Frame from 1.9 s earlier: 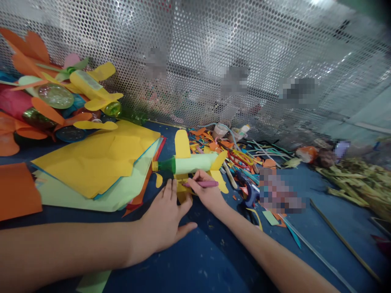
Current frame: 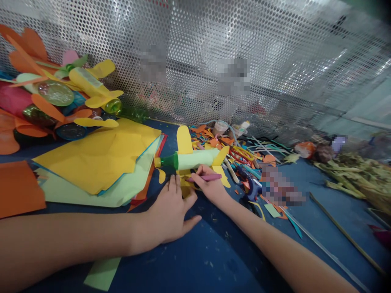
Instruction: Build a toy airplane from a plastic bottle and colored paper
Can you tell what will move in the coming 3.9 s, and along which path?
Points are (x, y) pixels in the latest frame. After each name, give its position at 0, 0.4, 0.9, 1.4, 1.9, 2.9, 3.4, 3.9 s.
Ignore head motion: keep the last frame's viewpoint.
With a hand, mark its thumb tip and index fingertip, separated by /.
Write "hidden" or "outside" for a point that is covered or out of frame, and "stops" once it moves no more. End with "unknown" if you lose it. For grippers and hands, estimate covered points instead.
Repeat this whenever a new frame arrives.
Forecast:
right hand: (193, 173)/(199, 178) (193, 173)/(199, 178) (192, 173)/(198, 178) (191, 174)/(198, 179) (191, 175)/(198, 180) (199, 167)/(203, 175) (194, 170)/(201, 176) (193, 172)/(200, 178)

